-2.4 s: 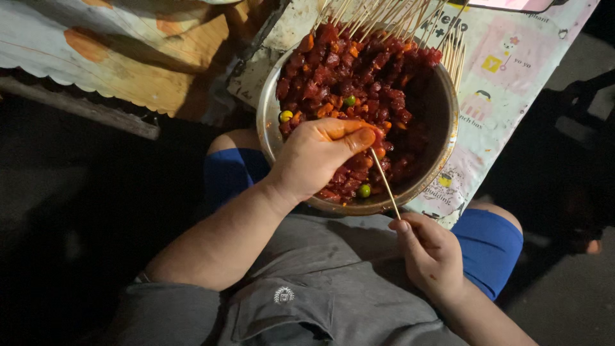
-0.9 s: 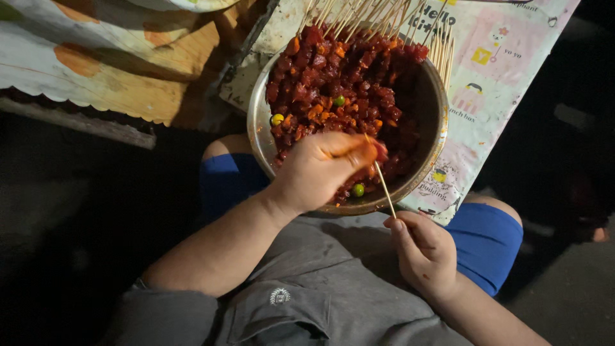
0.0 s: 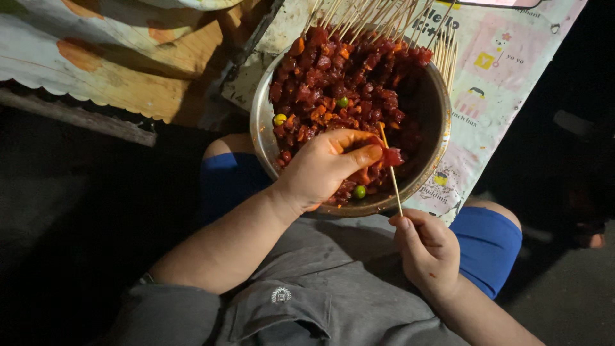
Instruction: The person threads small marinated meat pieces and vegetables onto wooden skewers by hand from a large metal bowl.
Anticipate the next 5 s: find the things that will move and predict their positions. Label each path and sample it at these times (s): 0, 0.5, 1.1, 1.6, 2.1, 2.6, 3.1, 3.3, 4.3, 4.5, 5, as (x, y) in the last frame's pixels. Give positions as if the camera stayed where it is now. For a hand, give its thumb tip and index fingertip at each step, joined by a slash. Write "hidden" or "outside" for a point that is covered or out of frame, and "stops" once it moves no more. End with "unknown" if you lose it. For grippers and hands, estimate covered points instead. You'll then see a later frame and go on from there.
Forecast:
wooden skewer: (393, 175) (385, 174) (390, 172) (389, 176) (387, 175) (391, 178) (387, 179) (381, 179) (383, 183) (386, 185) (388, 186)
small red meat piece: (390, 157) (381, 153) (389, 156) (388, 161) (368, 143) (378, 142) (371, 136) (352, 111) (372, 138) (374, 145) (377, 149)
left hand: (377, 148)/(389, 148) (361, 142)/(364, 131) (373, 145)/(395, 136) (375, 147)/(387, 132) (344, 121)/(368, 109) (376, 145)/(383, 131) (365, 133)/(378, 126) (346, 118)/(361, 112) (356, 131)/(373, 130) (362, 137)/(380, 140) (374, 153)/(389, 152)

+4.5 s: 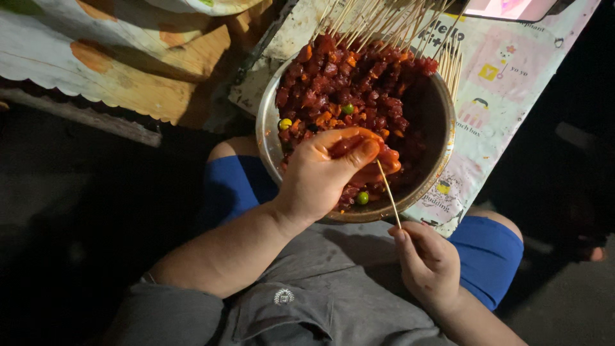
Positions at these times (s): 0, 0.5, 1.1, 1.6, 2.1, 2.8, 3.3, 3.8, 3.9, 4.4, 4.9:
wooden skewer: (388, 190) (390, 191) (383, 187) (390, 175) (400, 170) (392, 178) (391, 184) (377, 186) (377, 186) (381, 190) (383, 185)
small red meat piece: (379, 150) (381, 154) (373, 145) (391, 163) (398, 157) (390, 164) (387, 172) (374, 174) (374, 174) (378, 177) (379, 173)
red meat chunk: hidden hidden hidden hidden hidden (376, 127) (357, 107) (358, 123) (359, 124) (371, 132) (373, 142)
left hand: (367, 142)/(384, 145) (378, 157)/(393, 157) (369, 148)/(383, 144) (378, 162)/(396, 154) (376, 155)/(383, 142) (371, 128)/(395, 133) (351, 116)/(368, 106) (342, 112)/(364, 119) (342, 113)/(364, 122) (359, 130)/(377, 130) (360, 136)/(380, 138)
right hand: (401, 234)/(397, 231) (400, 237)/(394, 233) (395, 235)/(394, 228) (404, 229)/(394, 230) (412, 227)/(401, 226) (404, 229)/(395, 229) (403, 235)/(396, 235) (396, 236)/(393, 231) (396, 235)/(392, 232) (398, 237)/(396, 231) (401, 234)/(394, 232)

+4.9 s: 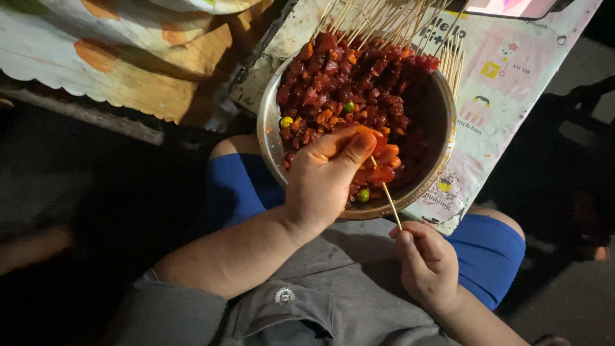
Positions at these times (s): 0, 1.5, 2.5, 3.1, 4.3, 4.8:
wooden skewer: (385, 187) (389, 181) (387, 178) (406, 170) (391, 176) (369, 188)
small red meat piece: (381, 175) (389, 169) (394, 196) (409, 188) (397, 194) (378, 202)
red meat chunk: (376, 144) (387, 146) (393, 178) (408, 169) (391, 175) (370, 186)
left hand: (363, 137)/(383, 140) (388, 161)/(402, 172) (396, 174)/(394, 180) (334, 139)/(333, 131) (325, 123)/(346, 131) (335, 119)/(350, 113)
right hand: (403, 236)/(395, 234) (397, 236)/(395, 231) (403, 234)/(398, 230) (416, 228)/(407, 225) (406, 234)/(398, 228) (390, 240)/(387, 235)

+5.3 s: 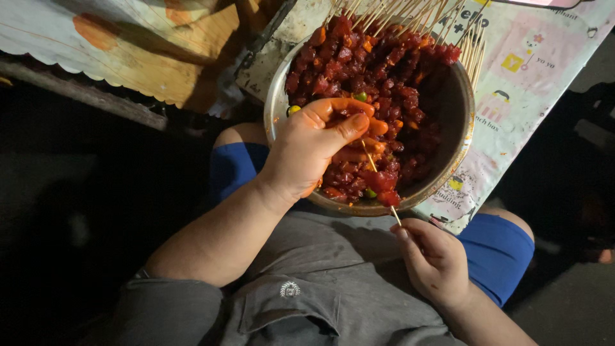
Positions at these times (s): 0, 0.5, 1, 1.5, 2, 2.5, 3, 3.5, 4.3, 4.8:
wooden skewer: (381, 183) (386, 182) (389, 187) (388, 189) (398, 178) (417, 166) (419, 166) (412, 166) (404, 167) (393, 171)
small red meat piece: (388, 198) (392, 197) (394, 198) (394, 202) (405, 199) (420, 187) (421, 188) (416, 188) (409, 187) (400, 190)
red meat chunk: (381, 181) (386, 181) (389, 182) (388, 186) (399, 180) (419, 167) (420, 168) (413, 168) (405, 168) (395, 172)
red meat chunk: (352, 120) (366, 127) (369, 141) (376, 154) (393, 160) (415, 145) (415, 147) (409, 146) (399, 146) (387, 152)
left hand: (358, 117)/(372, 108) (366, 129)/(369, 124) (365, 125)/(371, 124) (374, 145)/(377, 142) (365, 135)/(369, 118) (345, 143)/(340, 130) (361, 151)/(351, 141) (357, 139)/(370, 107) (356, 129)/(372, 104) (350, 104)/(360, 103)
right hand: (400, 233)/(396, 229) (403, 231)/(399, 228) (405, 232)/(401, 228) (402, 232)/(400, 228) (414, 233)/(408, 230) (424, 229)/(417, 223) (425, 228)/(417, 223) (422, 227)/(413, 222) (416, 227)/(408, 221) (409, 229)/(402, 224)

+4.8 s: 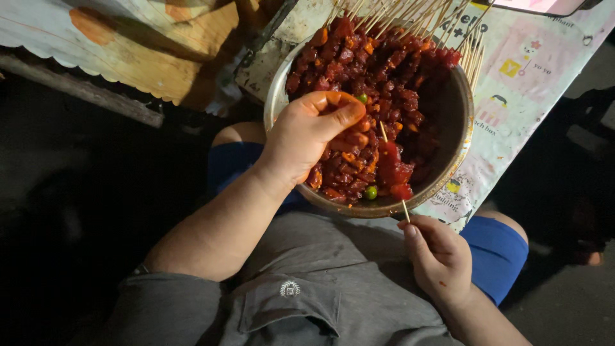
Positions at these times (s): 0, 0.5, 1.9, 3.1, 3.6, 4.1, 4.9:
small red meat piece: (401, 191) (391, 194) (397, 199) (403, 179) (400, 188) (395, 193) (392, 198)
red meat chunk: (396, 173) (385, 176) (392, 182) (398, 157) (391, 159) (389, 167) (386, 179)
red meat chunk: (389, 153) (376, 159) (386, 165) (394, 138) (386, 141) (384, 148) (380, 158)
dark red meat chunk: (354, 119) (363, 114) (378, 139) (391, 118) (382, 122) (378, 128) (372, 134)
left hand: (356, 103)/(365, 103) (348, 98)/(367, 97) (376, 135)/(372, 129) (407, 172)/(415, 170) (406, 184)/(414, 170) (395, 164)/(401, 161) (391, 149)/(397, 143)

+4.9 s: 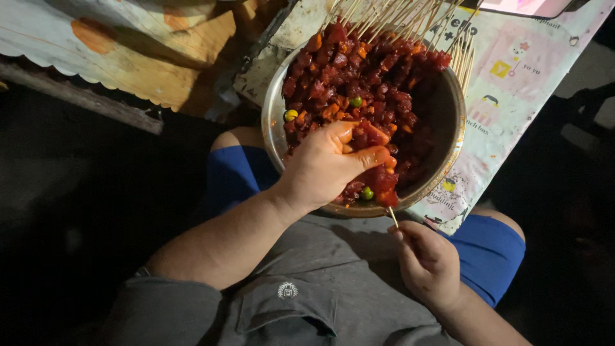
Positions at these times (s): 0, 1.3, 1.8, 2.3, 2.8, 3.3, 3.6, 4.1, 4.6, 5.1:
wooden skewer: (381, 178) (383, 175) (375, 166) (328, 43) (331, 35) stops
wooden skewer: hidden hidden hidden hidden hidden hidden hidden (507, 171) (431, 162) (409, 169)
small red meat piece: (387, 198) (389, 194) (374, 163) hidden hidden hidden hidden hidden hidden hidden
left hand: (385, 150)/(390, 145) (367, 127)/(383, 128) (367, 154)/(375, 141) (319, 69)/(313, 46) (330, 145)/(329, 130) (333, 136)/(332, 122) (335, 135)/(334, 120) (333, 131)/(329, 111) (346, 149)/(350, 140) (354, 147)/(350, 143)
right hand: (399, 236)/(396, 230) (403, 235)/(398, 229) (433, 231)/(394, 229) (438, 236)/(402, 231) (492, 128)/(497, 128) (451, 117)/(462, 122) (454, 116)/(464, 122) (508, 165)/(506, 159) (442, 238)/(428, 229) (423, 228)/(412, 221)

